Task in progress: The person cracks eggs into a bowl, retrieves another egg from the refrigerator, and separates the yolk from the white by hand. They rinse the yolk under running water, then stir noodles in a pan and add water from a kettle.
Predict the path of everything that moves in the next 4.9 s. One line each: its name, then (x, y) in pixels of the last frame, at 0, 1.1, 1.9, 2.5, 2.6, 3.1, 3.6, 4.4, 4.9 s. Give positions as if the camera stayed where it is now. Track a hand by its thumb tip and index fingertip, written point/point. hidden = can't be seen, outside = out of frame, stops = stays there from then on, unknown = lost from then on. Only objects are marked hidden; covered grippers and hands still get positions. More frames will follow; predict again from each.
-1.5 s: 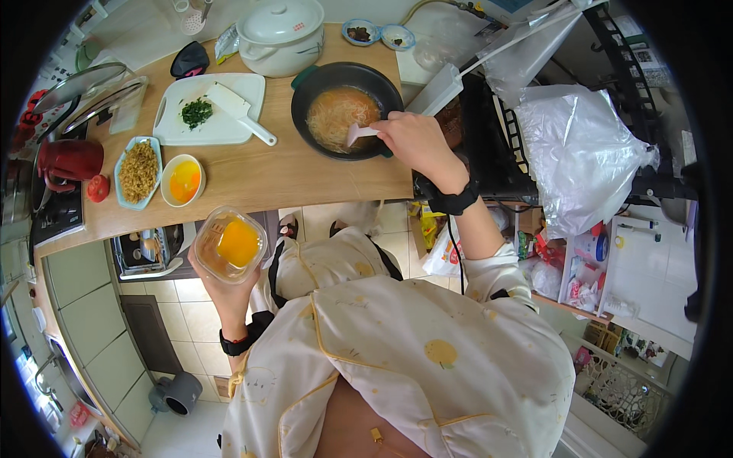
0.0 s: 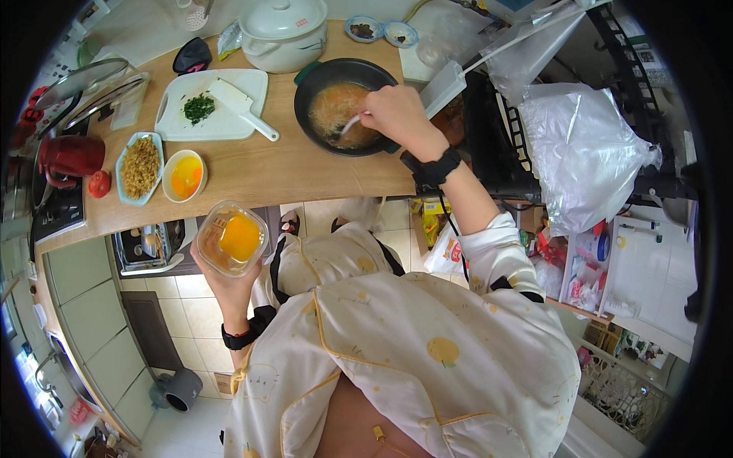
pale pink spatula: (356, 119) (345, 102) (341, 120) (366, 101) (368, 94) (357, 94) (361, 95) (341, 105) (343, 98)
right hand: (366, 115)/(367, 113) (359, 102)/(359, 99) (349, 122)/(361, 123) (381, 98)/(377, 96) (384, 90)/(379, 87) (371, 88)/(371, 84) (371, 91)/(370, 86) (352, 100)/(357, 98) (352, 93)/(357, 93)

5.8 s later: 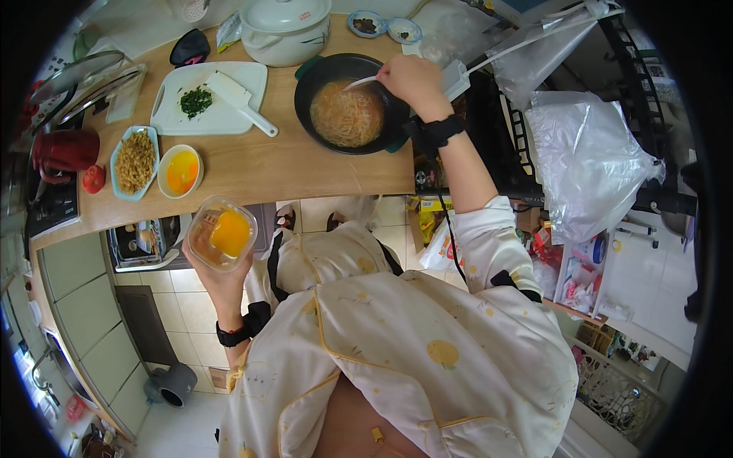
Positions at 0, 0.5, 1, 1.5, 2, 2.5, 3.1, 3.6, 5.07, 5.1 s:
square glass container with egg yolk: (222, 234) (220, 233) (222, 229) (220, 232) (218, 232) (216, 231) (197, 255) (130, 340) (26, 262) (25, 258)
pale pink spatula: (365, 81) (371, 109) (362, 130) (355, 109) (372, 102) (394, 106) (383, 119) (379, 123) stops
left hand: (251, 246)/(197, 222) (250, 245)/(196, 222) (252, 241)/(199, 217) (250, 243)/(195, 222) (250, 244)/(192, 223) (250, 243)/(190, 222) (239, 260)/(162, 259) (151, 338)/(115, 347) (34, 275)/(20, 253) (33, 271)/(18, 249)
right hand: (384, 77)/(385, 77) (382, 105)/(386, 104) (374, 123)/(382, 124) (365, 109)/(363, 101) (384, 107)/(386, 101) (400, 102)/(402, 94) (404, 141)/(409, 115) (204, 185)/(195, 168) unknown

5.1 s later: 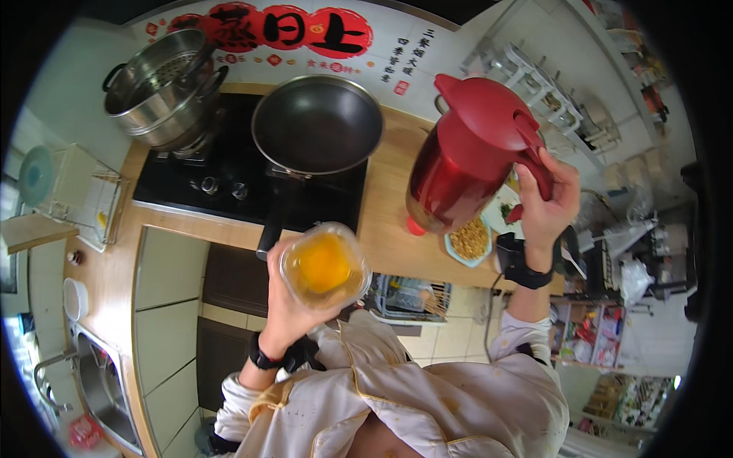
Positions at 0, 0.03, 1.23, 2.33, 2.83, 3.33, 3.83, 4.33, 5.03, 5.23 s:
square glass container with egg yolk: (324, 266) (330, 258) (360, 261) (367, 268) (375, 267) (381, 266) (347, 271) (298, 294) (298, 280) (316, 277)
red thermos jug: (470, 155) (476, 162) (435, 299) (436, 310) (436, 307) (448, 301) (461, 262) (423, 161) (413, 150) (414, 159)
left hand: (345, 298)/(299, 238) (348, 290)/(305, 228) (375, 290)/(338, 232) (376, 300)/(344, 239) (383, 298)/(353, 239) (390, 296)/(360, 237) (361, 292)/(321, 242) (321, 321)/(269, 278) (314, 308)/(283, 253) (328, 308)/(307, 248)
right hand: (512, 171)/(533, 154) (518, 178)/(540, 159) (473, 312)/(471, 282) (472, 326)/(472, 296) (472, 323)/(472, 292) (489, 322)/(491, 288) (523, 261)/(556, 223) (441, 161)/(473, 154) (420, 158)/(447, 155) (464, 200)/(475, 197)

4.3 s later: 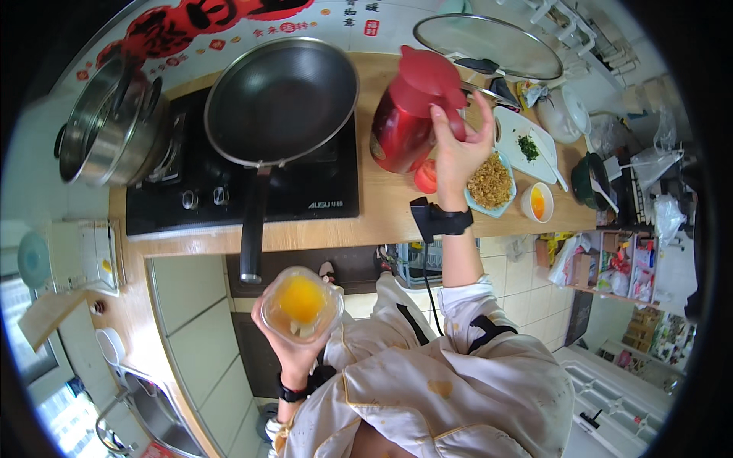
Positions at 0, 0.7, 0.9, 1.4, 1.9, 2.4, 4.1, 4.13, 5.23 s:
square glass container with egg yolk: (301, 305) (298, 287) (317, 280) (510, 308) (588, 298) (627, 271) (636, 252) (636, 252) (636, 288)
red thermos jug: (415, 111) (400, 97) (405, 109) stops
small beige spoon: hidden hidden hidden hidden hidden hidden (689, 199) (689, 199) (644, 289)
left hand: (332, 327)/(266, 294) (323, 312)/(275, 262) (338, 308)/(299, 250) (500, 330)/(515, 286) (580, 316)/(593, 285) (621, 285)/(631, 259) (636, 261)/(637, 243) (635, 261)/(637, 243) (634, 296)/(639, 281)
right hand: (436, 109)/(476, 92) (411, 107)/(444, 96) (476, 154)/(490, 146) unknown

